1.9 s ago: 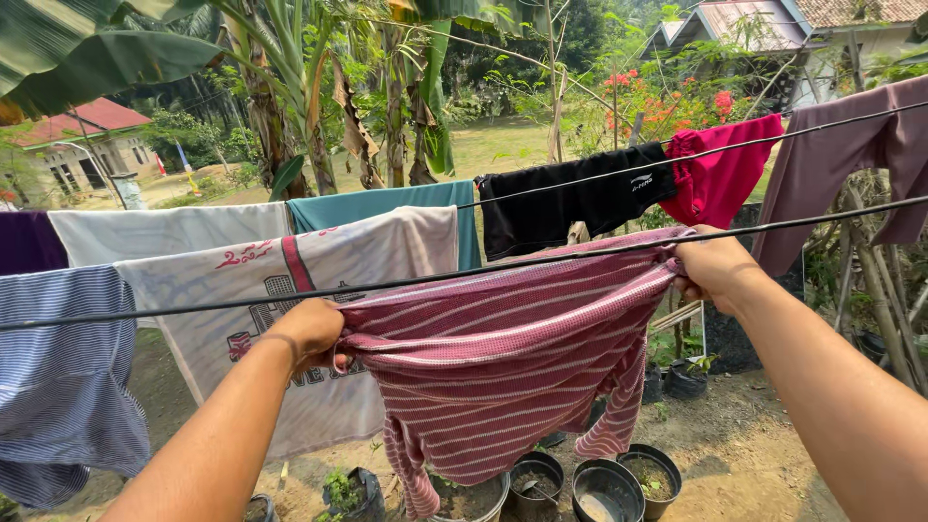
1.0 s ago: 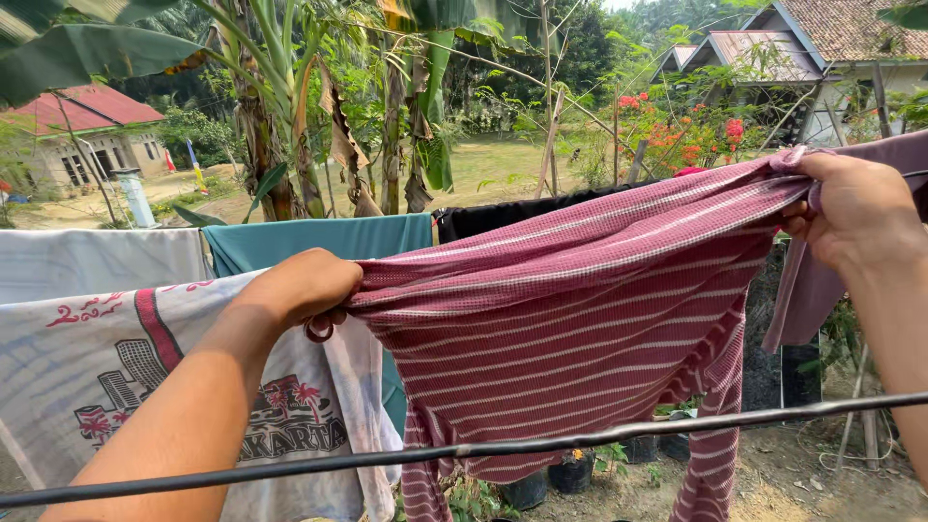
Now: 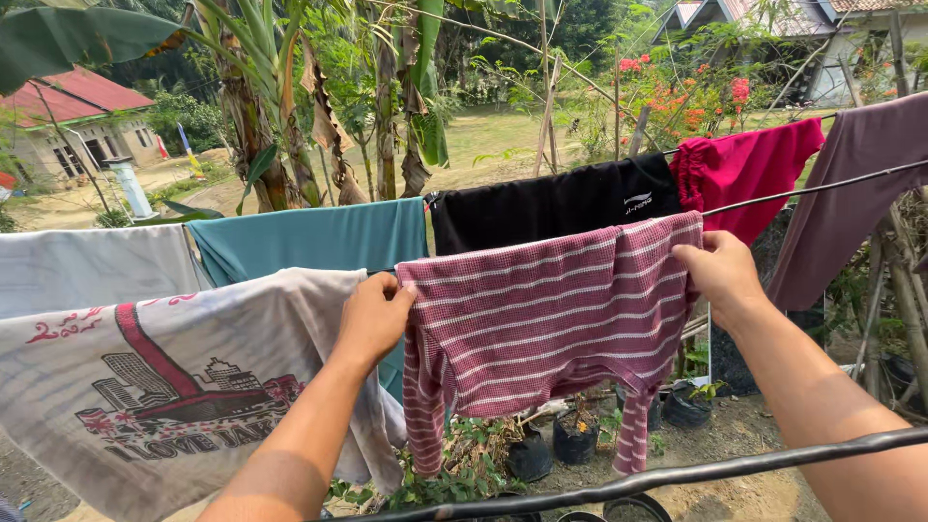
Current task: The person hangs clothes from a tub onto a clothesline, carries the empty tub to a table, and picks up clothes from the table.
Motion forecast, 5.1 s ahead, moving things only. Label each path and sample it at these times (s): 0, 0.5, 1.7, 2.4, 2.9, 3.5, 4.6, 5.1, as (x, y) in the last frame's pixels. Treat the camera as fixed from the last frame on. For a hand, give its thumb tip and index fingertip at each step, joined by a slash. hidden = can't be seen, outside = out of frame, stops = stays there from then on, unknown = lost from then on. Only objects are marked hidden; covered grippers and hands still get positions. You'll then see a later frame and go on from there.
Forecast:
pink and white striped long-sleeve shirt: (548, 316) (567, 276) (560, 294) (598, 300) (598, 300) hidden hidden hidden
left hand: (412, 288)/(401, 296) (342, 215)/(335, 227) (394, 343)/(367, 330) outside/(399, 499) outside unknown
right hand: (679, 248)/(692, 237) (764, 156)/(746, 160) (683, 271)/(697, 264) (613, 501)/(607, 477) outside outside unknown

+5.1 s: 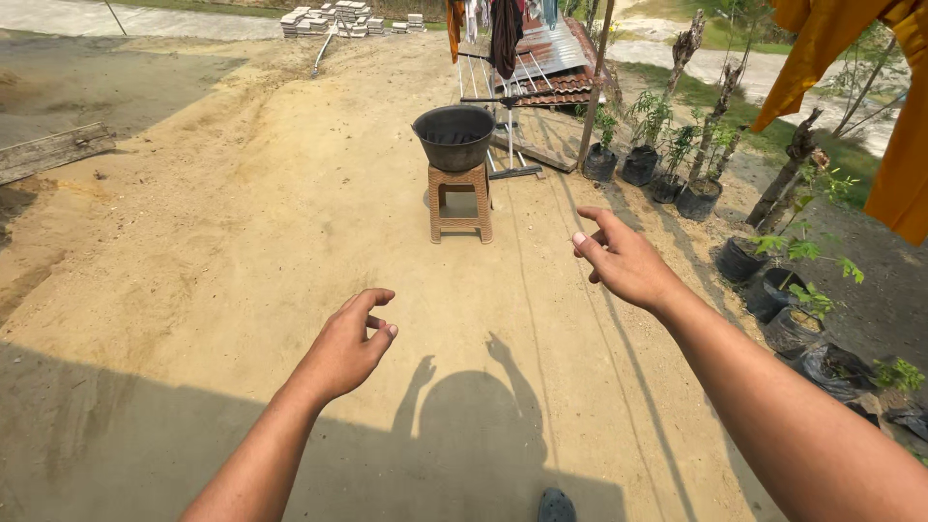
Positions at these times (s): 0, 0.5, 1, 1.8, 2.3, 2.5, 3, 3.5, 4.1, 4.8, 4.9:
black elastic-waist pants: hidden (464, 137) (464, 137) (464, 137) (464, 137) (464, 137) (430, 69) (439, 51) (496, 28) (560, 76) (562, 88)
left hand: (394, 325)/(391, 294) (434, 184)/(429, 171) (435, 112)/(433, 107) (409, 66)/(405, 65) (414, 129)/(411, 133) (422, 162)/(422, 165) (430, 72)/(430, 79) (438, 29)/(442, 42) (436, 58)/(440, 49) (495, 103)/(519, 100) (516, 80)/(550, 86)
right hand: (577, 236)/(581, 210) (565, 112)/(573, 85) (534, 49)/(544, 31) (469, 55)/(474, 53) (454, 131)/(460, 139) (452, 139)/(454, 153) (414, 66)/(415, 77) (479, 55)/(473, 72) outside outside (628, 8)/(665, 10)

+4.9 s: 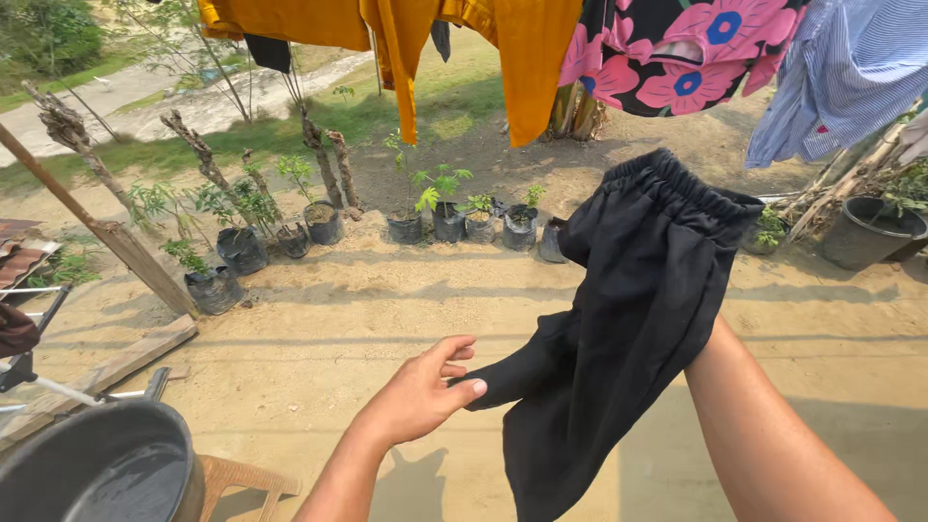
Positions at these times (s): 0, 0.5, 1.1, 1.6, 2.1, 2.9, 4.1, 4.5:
black elastic-waist pants: (624, 326) (751, 271) (734, 179) (869, 189) outside outside outside outside
left hand: (476, 393)/(464, 341) (767, 224)/(749, 160) (757, 102)/(830, 91) outside outside outside outside outside
right hand: (644, 206)/(640, 177) (724, 224)/(775, 157) (830, 165)/(781, 149) outside outside outside outside outside

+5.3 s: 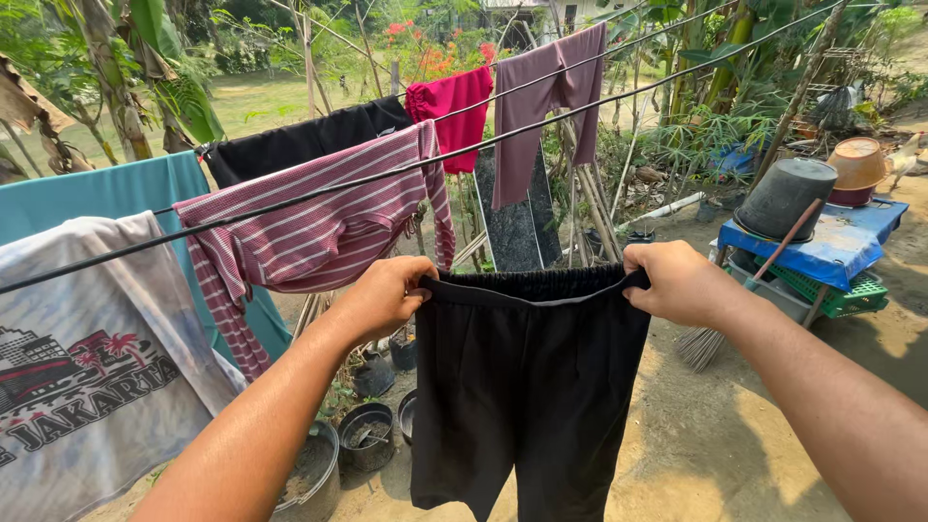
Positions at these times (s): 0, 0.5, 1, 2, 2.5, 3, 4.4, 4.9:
black elastic-waist pants: (525, 399) (575, 325) (571, 253) (533, 165) (517, 145) (509, 155) (512, 161) (512, 141)
left hand: (429, 296)/(434, 281) (495, 251)/(469, 236) (491, 186)/(489, 156) (474, 134)/(466, 127) (436, 91)/(439, 79) (447, 125)/(440, 117) (438, 126)/(414, 120) (442, 131)/(437, 141)
right hand: (628, 296)/(634, 277) (636, 205)/(632, 189) (629, 172)/(617, 163) (582, 82)/(581, 91) (556, 46)/(561, 35) (548, 92)/(558, 82) (567, 70)/(581, 59) (581, 85)/(576, 89)

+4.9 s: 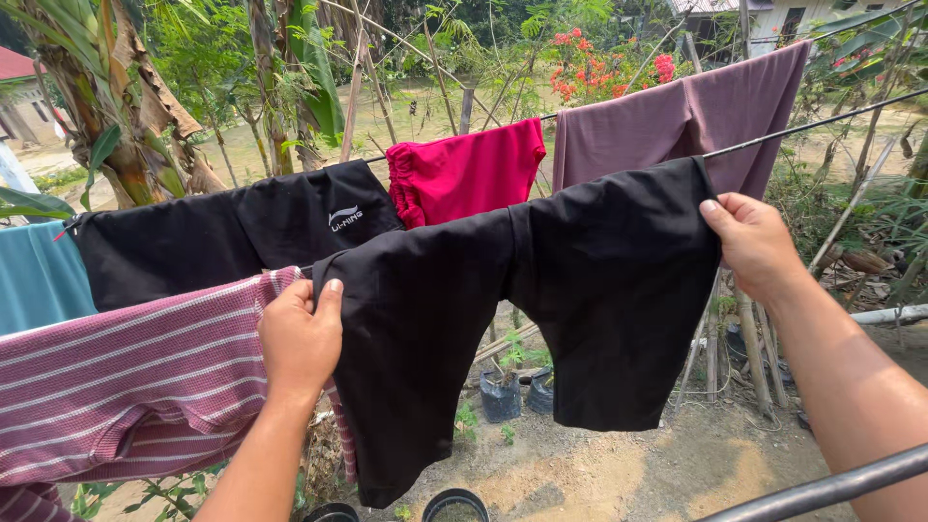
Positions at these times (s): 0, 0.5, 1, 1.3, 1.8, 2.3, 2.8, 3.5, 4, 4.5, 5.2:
black elastic-waist pants: (515, 297) (550, 295) (556, 278) (549, 274) (545, 279) (545, 279) (545, 279) hidden hidden hidden hidden
left hand: (336, 283)/(329, 296) (359, 212)/(349, 221) (391, 274)/(364, 272) (402, 352)/(398, 348) (341, 504)/(342, 500) outside outside unknown
right hand: (707, 201)/(694, 206) (702, 125)/(719, 123) (720, 170)/(756, 145) (632, 241)/(649, 209) (455, 414)/(435, 394) outside/(290, 500) outside outside unknown

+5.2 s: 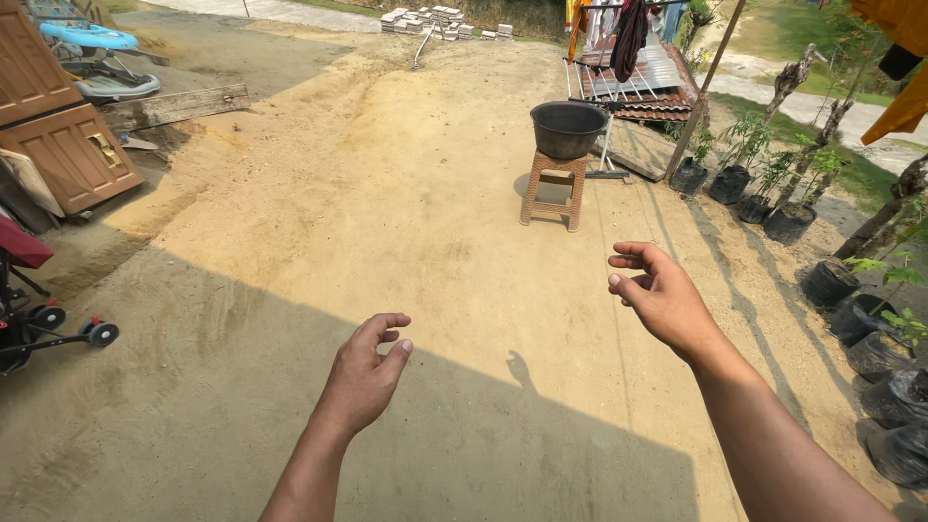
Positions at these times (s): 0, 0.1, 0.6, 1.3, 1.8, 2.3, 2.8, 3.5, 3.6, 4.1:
black plastic tub: (567, 129) (567, 129) (567, 129) (567, 129) (567, 129) (567, 129) (571, 149) (525, 105) (508, 95) (369, 62)
left hand: (405, 342)/(402, 323) (407, 300)/(400, 282) (447, 156)/(450, 148) (508, 59)/(507, 58) (517, 38)/(519, 38) (540, 49)/(544, 53) (528, 138)/(521, 143) (496, 87)/(493, 86) (485, 78)/(480, 77) (377, 52)/(373, 49)
right hand: (613, 278)/(615, 248) (597, 253)/(601, 227) (590, 134)/(606, 121) (615, 50)/(629, 45) (609, 29)/(618, 30) (604, 58)/(607, 63) (611, 130)/(619, 138) (570, 72)/(571, 76) (561, 56)/(556, 65) (423, 15)/(412, 29)

